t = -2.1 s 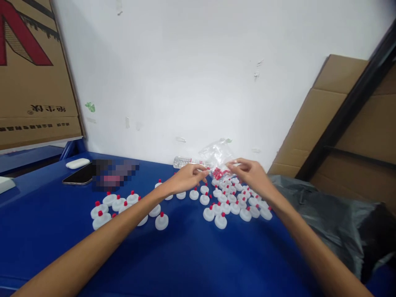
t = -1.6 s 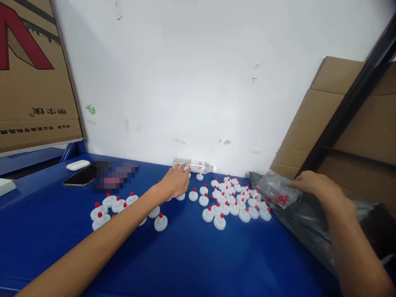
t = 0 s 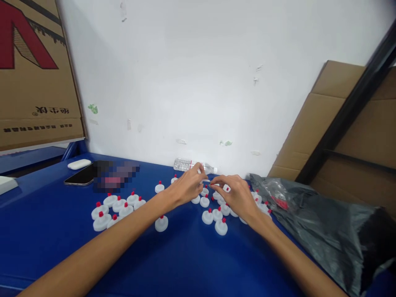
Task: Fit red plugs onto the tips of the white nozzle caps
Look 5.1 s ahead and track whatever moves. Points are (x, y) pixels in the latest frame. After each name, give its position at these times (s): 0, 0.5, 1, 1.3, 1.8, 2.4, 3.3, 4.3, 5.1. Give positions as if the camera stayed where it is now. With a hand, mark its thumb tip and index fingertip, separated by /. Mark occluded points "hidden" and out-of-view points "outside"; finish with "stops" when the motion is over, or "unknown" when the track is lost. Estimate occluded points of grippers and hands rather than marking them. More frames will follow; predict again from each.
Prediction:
white nozzle cap: (202, 172) (203, 174) (209, 180) (208, 180) (196, 174) (200, 177) (209, 170) (207, 182) (208, 177)
left hand: (202, 183)/(210, 180) (208, 183)/(215, 181) (218, 181)/(222, 177) (219, 186)/(220, 180) (206, 178)/(205, 179) (199, 181)/(200, 185) (204, 177)/(208, 171) (217, 182)/(217, 183) (216, 180)/(215, 179)
right hand: (212, 186)/(212, 185) (214, 183)/(213, 185) (216, 184)/(213, 174) (214, 186)/(213, 174) (213, 191)/(211, 188) (215, 196)/(214, 197) (219, 181)/(217, 172) (223, 183)/(219, 189) (216, 180)/(217, 176)

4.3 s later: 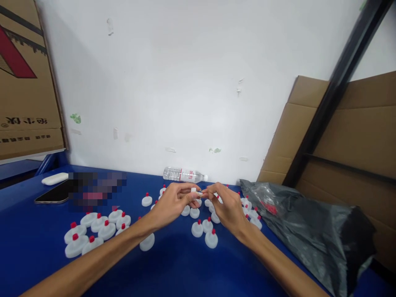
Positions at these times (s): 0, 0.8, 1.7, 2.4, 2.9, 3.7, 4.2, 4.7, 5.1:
white nozzle cap: (195, 192) (196, 187) (196, 195) (192, 210) (188, 204) hidden hidden hidden hidden
left hand: (204, 193)/(205, 193) (203, 190)/(203, 189) (206, 197)/(208, 198) (196, 214)/(198, 209) (191, 208)/(187, 207) (188, 213)/(193, 206) (188, 209)/(191, 205) stops
right hand: (211, 193)/(207, 199) (204, 190)/(205, 186) (206, 194)/(203, 202) (213, 202)/(214, 205) (218, 195)/(217, 197) (226, 182)/(225, 186) (222, 192)/(221, 193) (226, 188)/(226, 188) (241, 197)/(243, 196)

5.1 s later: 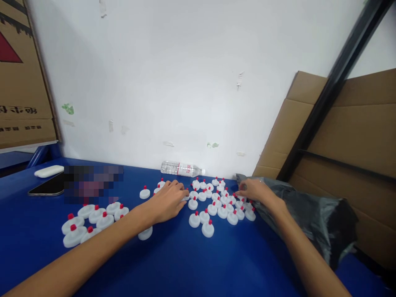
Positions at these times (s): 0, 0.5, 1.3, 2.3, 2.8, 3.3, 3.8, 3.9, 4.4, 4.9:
white nozzle cap: (145, 233) (145, 233) (145, 233) (145, 233) (145, 233) (145, 233) (154, 231) (162, 225) (172, 225) (174, 222)
small red plug: hidden hidden hidden hidden (144, 222) (144, 222) (153, 223) (155, 223) (165, 224) (160, 226)
left hand: (186, 201)/(188, 198) (187, 199)/(188, 197) (117, 243)/(130, 203) (156, 192)/(159, 195) (156, 190)/(159, 191) (156, 192)/(153, 199) (161, 218)/(151, 225) (164, 217)/(156, 223) (176, 226)/(165, 226) (169, 209)/(158, 226)
right hand: (236, 190)/(239, 190) (232, 183)/(234, 188) (209, 188)/(206, 183) (168, 246)/(169, 237) (243, 177)/(241, 176) (265, 173)/(269, 179) (196, 198)/(193, 195) (177, 228)/(176, 206) (168, 237)/(168, 222) (172, 230)/(170, 218)

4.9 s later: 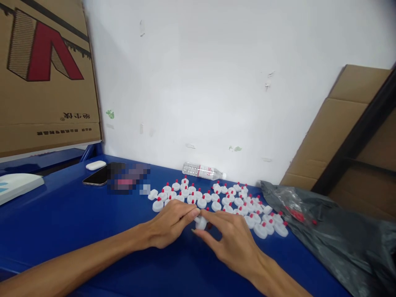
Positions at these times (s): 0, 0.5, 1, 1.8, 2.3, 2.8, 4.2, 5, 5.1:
white nozzle cap: (200, 222) (205, 227) (204, 243) stops
white nozzle cap: hidden hidden (206, 216) (206, 216) (207, 216) (216, 211) hidden (206, 213) (206, 213)
white nozzle cap: hidden hidden hidden hidden hidden hidden (204, 220) (217, 216) (217, 218)
small red plug: (186, 223) (181, 224) (178, 229) stops
left hand: (196, 209)/(185, 223) (186, 227)/(178, 229) (189, 215)/(178, 222) (200, 227)/(195, 224) (200, 216)/(191, 225) (186, 213)/(178, 218) (196, 218)/(189, 224) (186, 215)/(183, 219) (186, 216)/(182, 220)
right hand: (199, 230)/(196, 217) (202, 236)/(201, 225) (209, 219)/(205, 218) (203, 237)/(206, 238) (211, 222)/(207, 230) (214, 217)/(209, 206) (200, 229)/(198, 217) (220, 214)/(219, 211) (223, 210)/(222, 207)

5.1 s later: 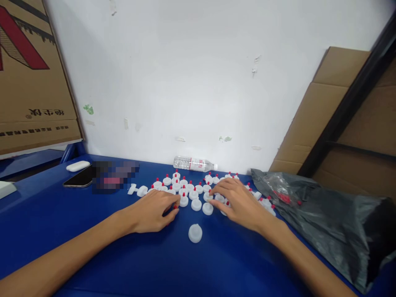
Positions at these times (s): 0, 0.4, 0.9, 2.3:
small red plug: (174, 206) hidden hidden (152, 250)
left hand: (176, 210)/(173, 214) (177, 207)/(171, 212) (177, 198)/(168, 208) (170, 192)/(159, 203)
right hand: (212, 200)/(212, 197) (222, 203)/(223, 204) (219, 211)/(219, 205) (218, 192)/(212, 184)

